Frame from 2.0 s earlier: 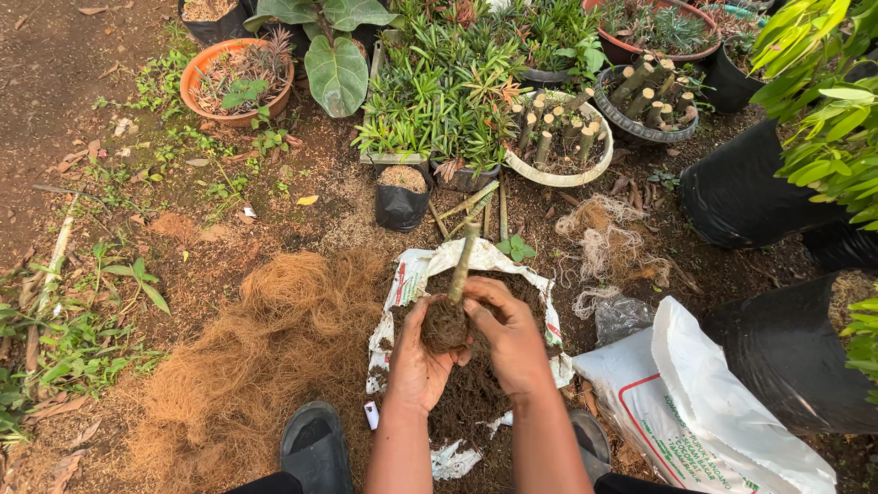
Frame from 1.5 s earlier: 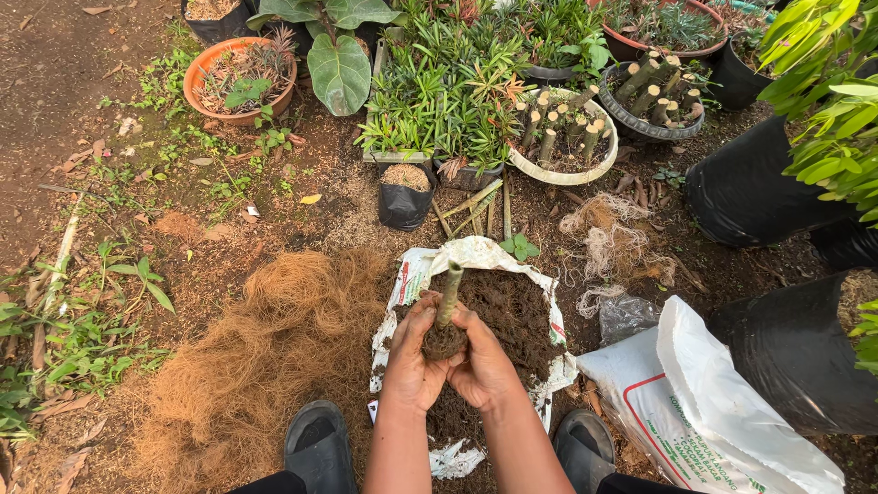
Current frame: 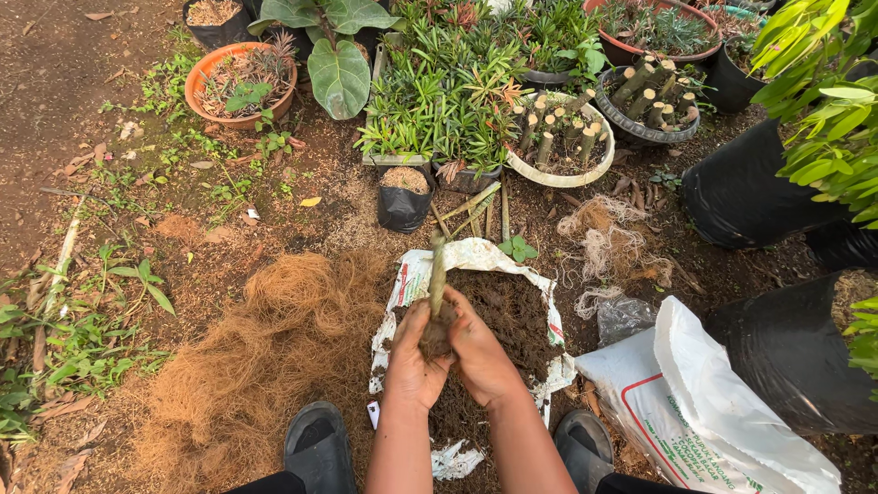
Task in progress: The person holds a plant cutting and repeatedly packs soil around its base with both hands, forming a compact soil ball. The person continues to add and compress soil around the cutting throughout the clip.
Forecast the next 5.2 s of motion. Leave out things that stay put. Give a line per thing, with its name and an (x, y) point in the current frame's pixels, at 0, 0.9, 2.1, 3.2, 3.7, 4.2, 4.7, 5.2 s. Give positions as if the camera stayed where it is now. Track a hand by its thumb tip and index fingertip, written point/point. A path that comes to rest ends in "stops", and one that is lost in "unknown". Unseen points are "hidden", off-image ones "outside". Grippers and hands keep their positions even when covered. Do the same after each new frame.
plant cutting with soil ball: (436, 324) (461, 326) (450, 324) (435, 310) (429, 306) (446, 309) (443, 313) (461, 324)
left hand: (420, 309)/(435, 300) (441, 308)/(452, 300) (437, 316)/(448, 304) (447, 317)/(432, 299) (428, 323)/(420, 295) (424, 318)/(441, 291) (428, 313)/(440, 303) (443, 327)/(453, 315)
right hand: (459, 310)/(435, 288) (472, 293)/(447, 293) (495, 296)/(463, 290) (479, 332)/(474, 329) (490, 295)/(489, 290) (472, 309)/(479, 292) (461, 320)/(462, 300) (481, 325)/(474, 309)

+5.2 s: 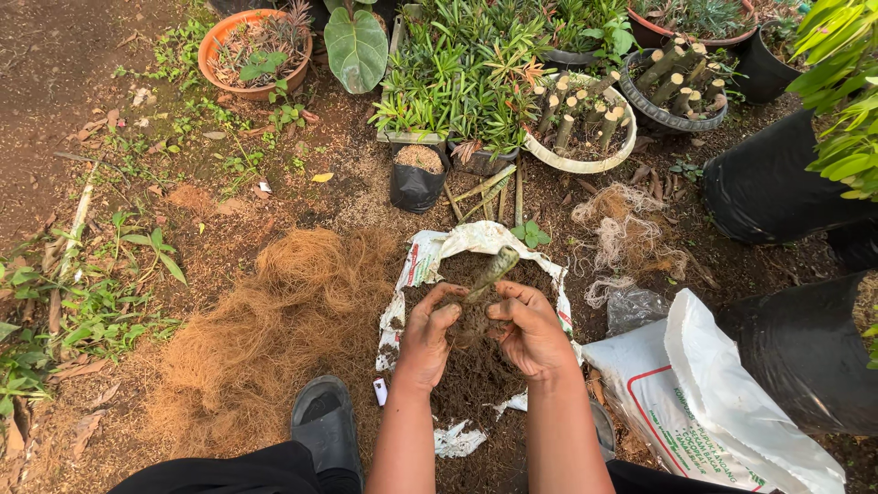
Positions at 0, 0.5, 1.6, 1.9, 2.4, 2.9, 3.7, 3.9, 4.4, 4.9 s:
plant cutting with soil ball: (472, 305) (441, 313) (462, 296) (473, 316) (461, 307) (466, 302) (461, 309) (458, 306) (470, 310) (469, 316)
left hand: (454, 307)/(464, 296) (419, 294)/(445, 292) (465, 308)/(463, 291) (466, 328)/(471, 296) (437, 295)/(460, 275) (445, 289)/(467, 273) (457, 306)/(470, 287) stops
right hand: (493, 307)/(486, 290) (503, 298)/(492, 282) (482, 308)/(484, 297) (498, 322)/(498, 308) (511, 293)/(505, 278) (499, 297)/(504, 270) (519, 290)/(513, 287) (534, 276)/(528, 279) (520, 275)/(467, 270) (474, 301)/(465, 274)

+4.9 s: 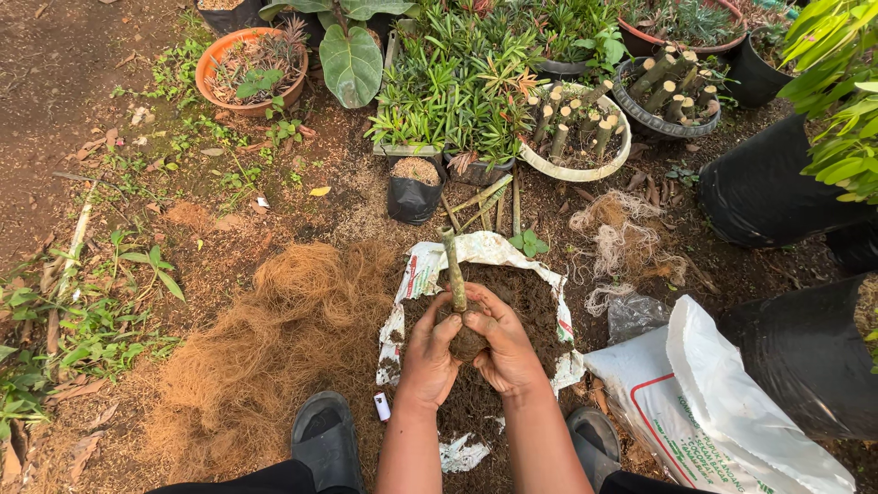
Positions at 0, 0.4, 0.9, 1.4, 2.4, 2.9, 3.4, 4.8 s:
plant cutting with soil ball: (464, 328) (463, 324) (464, 319) (452, 345) (457, 331) (456, 326) (446, 329) (446, 331)
left hand: (454, 318)/(461, 295) (429, 300)/(457, 297) (443, 299)/(463, 299) (440, 305)/(459, 307) (442, 319)/(459, 294) (428, 308)/(455, 294) (425, 305)/(437, 295) (425, 303)/(434, 285)
right hand: (468, 313)/(458, 285) (466, 324)/(455, 283) (449, 334)/(451, 292) (449, 311)/(431, 297) (470, 316)/(454, 292) (475, 315)/(452, 293) (457, 316)/(443, 278) (468, 296)/(439, 308)

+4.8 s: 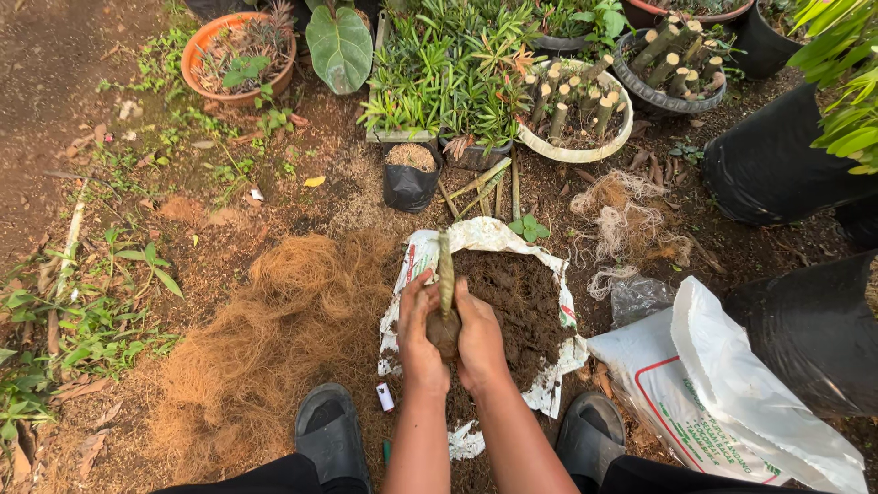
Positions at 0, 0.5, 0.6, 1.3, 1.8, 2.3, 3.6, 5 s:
plant cutting with soil ball: (444, 322) (442, 312) (441, 315) (444, 317) (493, 313) (432, 312) (452, 295) (460, 304)
left hand: (422, 295)/(431, 275) (419, 290)/(434, 272) (416, 292)/(425, 272) (423, 298)/(438, 276) (485, 307)/(477, 285) (434, 300)/(430, 300) (438, 290)/(442, 287) (454, 302)/(460, 287)
right hand: (466, 286)/(436, 299) (452, 292)/(437, 287) (446, 294)/(433, 290) (460, 294)/(443, 294) (509, 284)/(486, 291) (474, 294)/(464, 277) (516, 275)/(508, 266) (481, 303)/(481, 293)

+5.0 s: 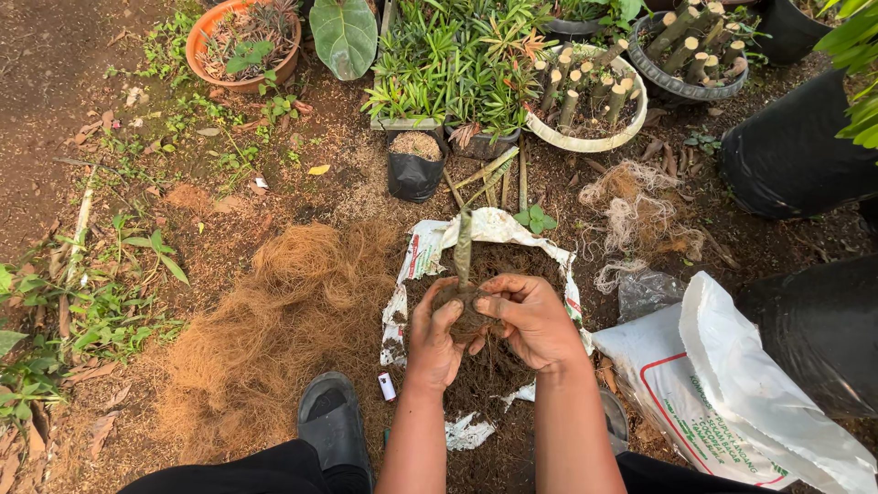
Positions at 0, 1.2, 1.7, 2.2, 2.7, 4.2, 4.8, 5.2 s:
plant cutting with soil ball: (462, 302) (458, 298) (460, 296) (456, 296) (446, 299) (466, 299) (452, 311) (446, 315)
left hand: (456, 300)/(463, 284) (453, 296)/(453, 272) (459, 301)/(453, 274) (429, 287)/(446, 276) (411, 285)/(441, 269) (439, 285)/(461, 278) (426, 286)/(445, 284) (405, 298)/(409, 271)
right hand: (484, 301)/(485, 291) (468, 282)/(465, 263) (473, 275)/(456, 269) (443, 313)/(448, 266) (477, 285)/(451, 258) (452, 301)/(449, 270) (481, 269)/(448, 255) (465, 285)/(437, 297)

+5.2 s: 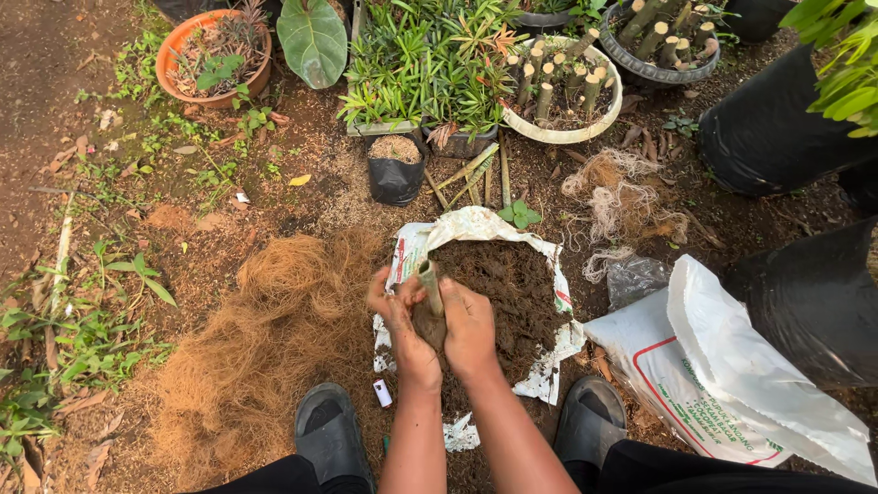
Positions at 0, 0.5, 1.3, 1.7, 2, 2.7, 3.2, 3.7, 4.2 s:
plant cutting with soil ball: (432, 317) (427, 306) (429, 302) (417, 313) (410, 310) (444, 309) (430, 303) (437, 294) (445, 296)
left hand: (389, 303)/(392, 276) (404, 290)/(416, 274) (418, 298)/(420, 280) (395, 310)/(409, 289) (387, 304)/(402, 301) (428, 292)/(445, 290) (416, 300)/(420, 288) (423, 296)/(424, 274) (426, 292)/(434, 274)
right hand: (448, 285)/(423, 299) (439, 283)/(423, 280) (440, 287)/(429, 289) (421, 309)/(414, 300) (432, 283)/(429, 274) (510, 343)/(512, 329) (510, 275)/(498, 272) (474, 284)/(471, 271) (458, 291)/(453, 273)

